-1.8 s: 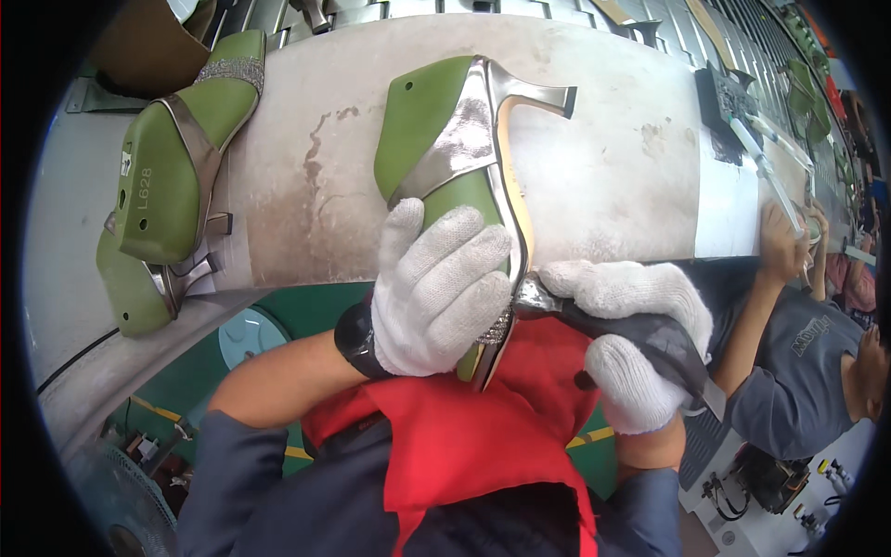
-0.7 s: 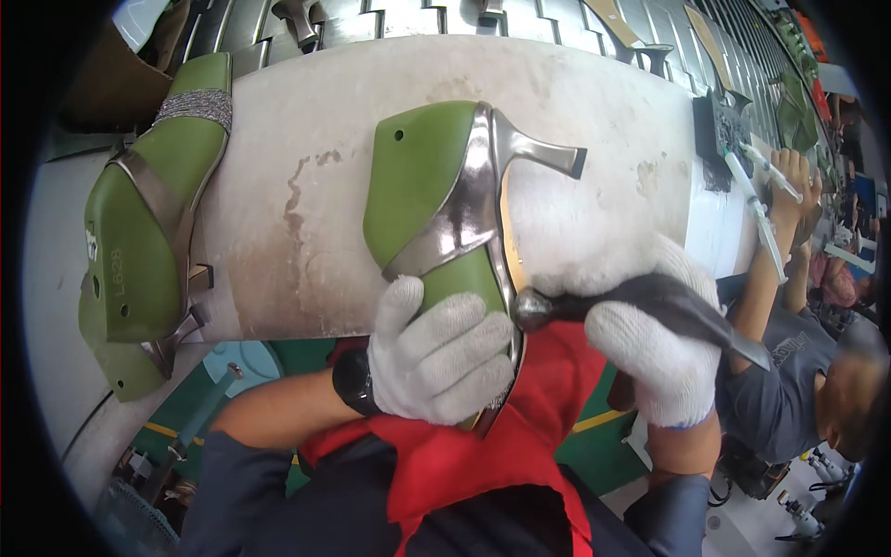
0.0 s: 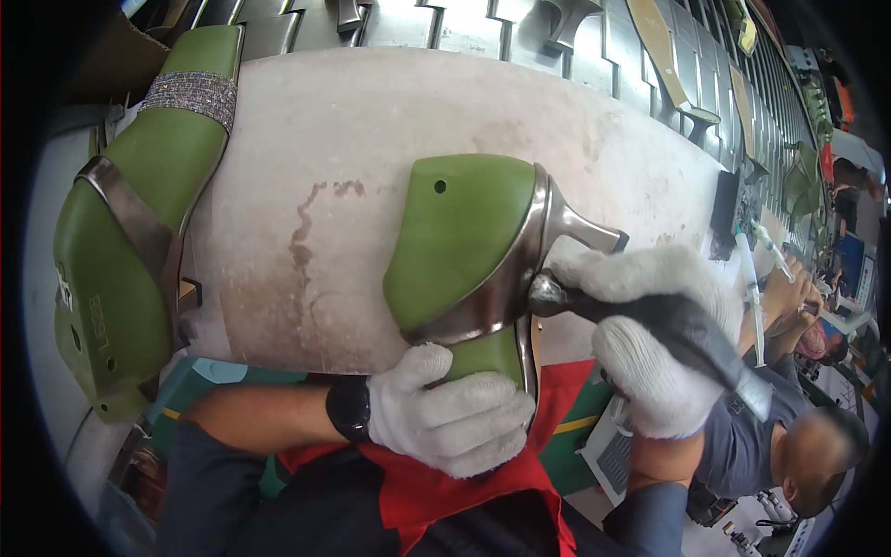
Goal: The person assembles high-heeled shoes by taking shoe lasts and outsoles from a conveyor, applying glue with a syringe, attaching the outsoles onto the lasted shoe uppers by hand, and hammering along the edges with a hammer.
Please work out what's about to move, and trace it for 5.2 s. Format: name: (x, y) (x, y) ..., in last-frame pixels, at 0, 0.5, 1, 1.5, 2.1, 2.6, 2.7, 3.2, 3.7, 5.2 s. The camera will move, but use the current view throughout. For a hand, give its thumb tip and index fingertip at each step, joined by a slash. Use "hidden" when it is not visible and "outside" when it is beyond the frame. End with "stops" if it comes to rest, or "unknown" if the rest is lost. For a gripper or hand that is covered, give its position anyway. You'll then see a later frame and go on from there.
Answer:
green lasted shoe with metallic heel and tan sole: (473, 299) (474, 300) (406, 271) (448, 123) outside outside stops
cobbler's hammer: (661, 323) (662, 323) (574, 328) (568, 299) stops
yellow-handled scissors: hidden (762, 88) (762, 88) (716, 278) (686, 302) (565, 525) (557, 517) (583, 384) hidden hidden
left hand: (500, 412)/(519, 426) (497, 393)/(509, 409) (380, 389)/(307, 326) (365, 221)/(364, 147) outside (580, 457)/(578, 434) (569, 453)/(569, 427) (467, 288)/(456, 266) (482, 281)/(470, 263) (479, 296)/(468, 287)
right hand: (597, 332)/(597, 273) (588, 332)/(583, 284) (593, 300)/(597, 250) (681, 274)/(710, 248) (668, 303)/(707, 269) (539, 486)/(532, 442) (539, 473)/(532, 434) (569, 360)/(576, 330) (531, 274)/(521, 256) unknown

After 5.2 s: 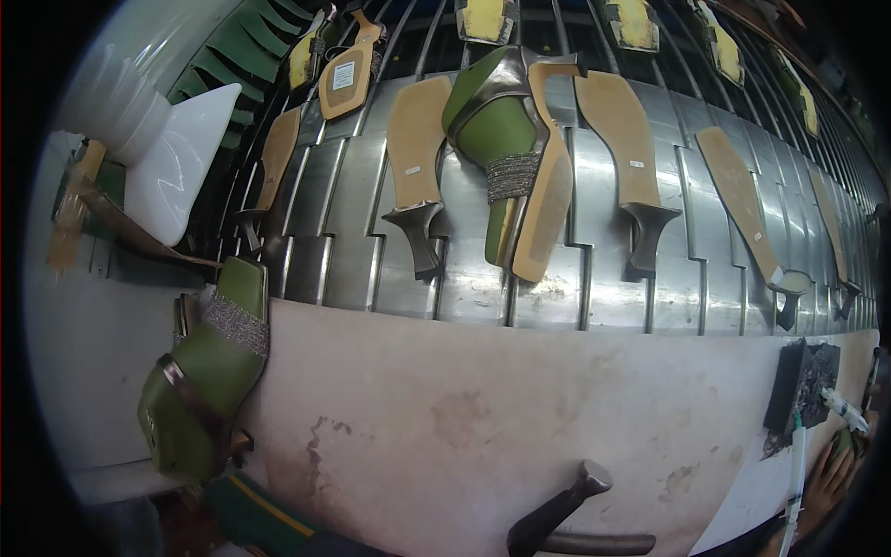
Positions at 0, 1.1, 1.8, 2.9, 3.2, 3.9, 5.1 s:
green lasted shoe with metallic heel and glitter strap: (209, 369) (209, 369) (310, 439) (394, 542) (405, 538) (406, 546) (277, 144)
cobbler's hammer: (543, 532) (543, 532) (530, 523) outside outside outside (589, 523)
left hand: (547, 476)/(541, 464) outside (252, 421)/(256, 360) (392, 536)/(415, 491) (401, 538)/(415, 490) (390, 529)/(417, 490) (312, 165)/(330, 107)

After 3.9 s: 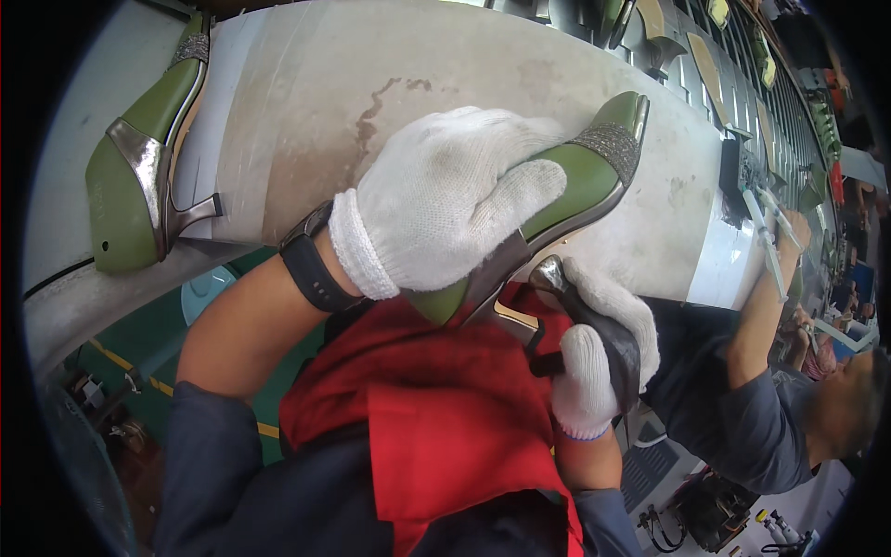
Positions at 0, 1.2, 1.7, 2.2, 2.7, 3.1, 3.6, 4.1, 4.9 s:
green lasted shoe with metallic heel and glitter strap: (536, 216) outside outside stops
green lasted shoe with metallic heel and glitter strap: (146, 160) (146, 160) (146, 160) (149, 182) (539, 221) (552, 219) (556, 218) (561, 220) (564, 231)
cobbler's hammer: (601, 338) (608, 208) (616, 204) (616, 197) (625, 204) (599, 360) (600, 379) (590, 392) (649, 206)
left hand: (538, 173)/(551, 136) outside outside (193, 118)/(163, 49) (566, 210)/(576, 94) (557, 187)/(576, 141) (563, 200)/(579, 147) (566, 204)/(584, 146) (520, 259)/(565, 131)
right hand: (552, 331)/(583, 282) (651, 229)/(664, 182) (655, 226)/(666, 183) (655, 217)/(663, 176) (652, 234)/(671, 186) (561, 354)/(601, 309) (531, 375)/(567, 324) (526, 372)/(554, 333) (664, 228)/(680, 197)

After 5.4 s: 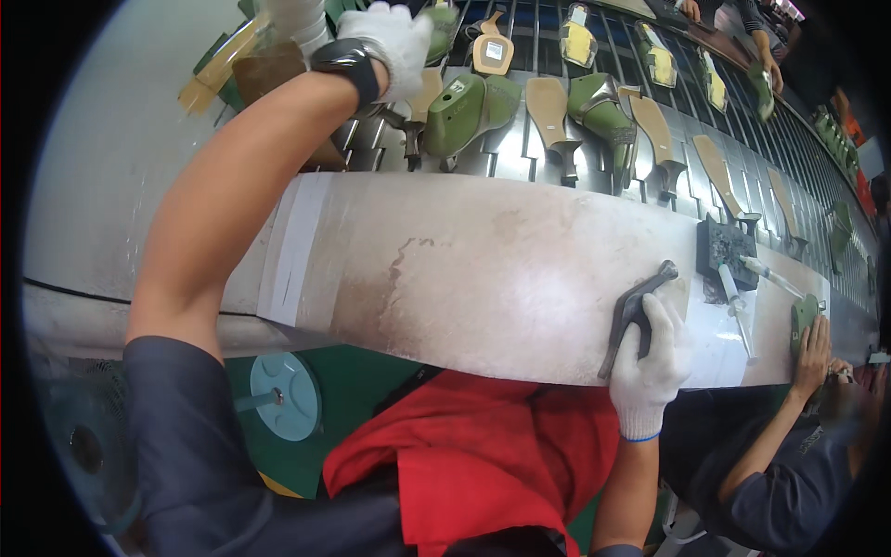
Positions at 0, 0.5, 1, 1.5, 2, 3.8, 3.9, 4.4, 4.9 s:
green lasted shoe with metallic heel and glitter strap: (425, 39) hidden hidden hidden hidden (317, 130) stops
tan outsole with heel: (720, 178) (720, 178) (720, 178) (721, 176) (718, 172) (498, 273) (514, 260) (492, 269) (497, 261)
green lasted upper with yellow glued underside: (714, 84) (714, 84) (714, 84) (714, 84) (714, 84) (456, 235) (444, 211) (437, 179) (423, 186)
left hand: (409, 68)/(414, 25) (376, 97)/(374, 98) (467, 258)/(484, 209) (488, 301)/(500, 239) (480, 304)/(497, 237) (398, 307)/(376, 258) (393, 295)/(374, 245) (336, 252)/(346, 182) (304, 192)/(335, 151)
right hand: (645, 327)/(654, 297) (633, 331)/(648, 303) (780, 178)/(780, 166) (737, 222)/(742, 196) (731, 211)/(738, 200) (500, 260)/(487, 270) (518, 249)/(522, 244) (513, 277)/(493, 300) (510, 310)/(524, 298)

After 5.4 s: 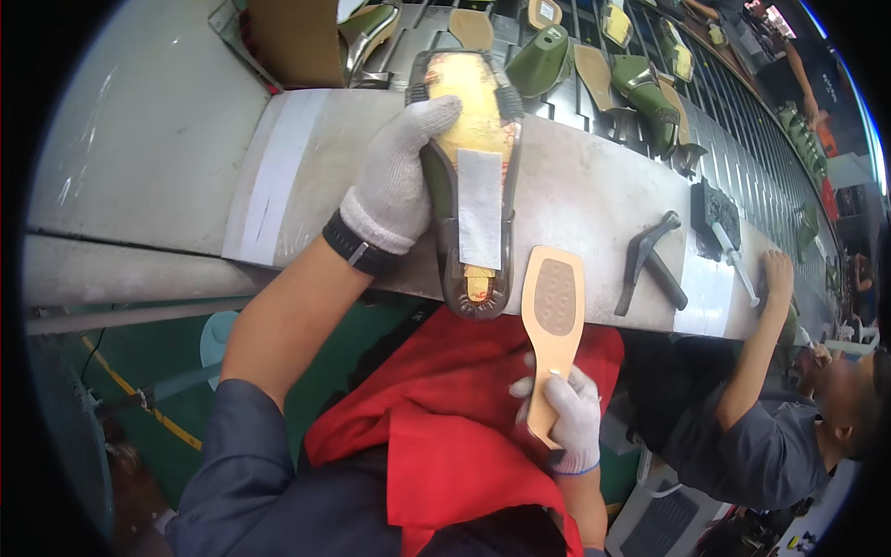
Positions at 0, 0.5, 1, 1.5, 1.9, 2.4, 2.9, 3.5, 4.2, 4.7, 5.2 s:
tan outsole with heel: (553, 338) (630, 218) (644, 213) (646, 223) (671, 202) (667, 200) (653, 253) (571, 323) (562, 335) (560, 361) (513, 378)
green lasted upper with yellow glued underside: (471, 178) (532, 216) (557, 236) (538, 251) (556, 294) (557, 302) (556, 187) (543, 229) (535, 273) (541, 292) (471, 311)
left hand: (443, 95)/(485, 96) (506, 93)/(526, 109) (536, 115)/(542, 117) (528, 115)/(553, 130) (587, 179)/(608, 192) (584, 181)/(605, 197) (548, 165)/(554, 89) (576, 226)/(604, 153) (560, 414)/(618, 209) (555, 207)/(612, 230) (517, 309)/(522, 269)
right hand: (560, 368)/(538, 352) (610, 227)/(606, 219) (622, 228)/(631, 210) (627, 238)/(630, 217) (644, 244)/(659, 218) (633, 244)/(657, 220) (653, 270)/(644, 246) (567, 354)/(521, 332) (551, 366)/(513, 350) (535, 378)/(508, 369) (462, 409)/(465, 403)

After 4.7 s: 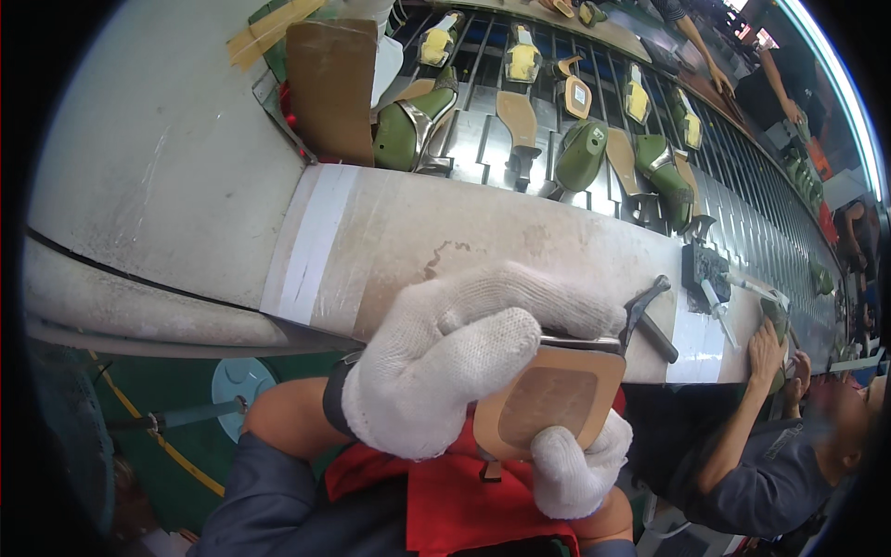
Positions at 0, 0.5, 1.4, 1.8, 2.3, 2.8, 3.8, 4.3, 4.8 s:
tan outsole with heel: (546, 411) (511, 425) (598, 322) (592, 328) (468, 361) (355, 339) (523, 358) (465, 335) (427, 313)
green lasted upper with yellow glued underside: (546, 355) (492, 376) (563, 296) (563, 295) (457, 319) (389, 316) (507, 323) (441, 322) (422, 277)
left hand: (525, 316)/(583, 313) (509, 373)/(514, 345) (581, 343)/(586, 218) (568, 297)/(590, 239) (391, 250)/(448, 230) (401, 372)/(310, 226) (393, 199)/(466, 210) (460, 183)/(500, 230) (373, 187)/(483, 241)
right hand: (531, 427)/(509, 421) (470, 452)/(473, 448) (607, 334)/(580, 291) (599, 352)/(568, 307) (474, 416)/(472, 394) (405, 393)/(417, 387) (632, 298)/(638, 228) (487, 339)/(515, 281) (451, 308)/(439, 260)

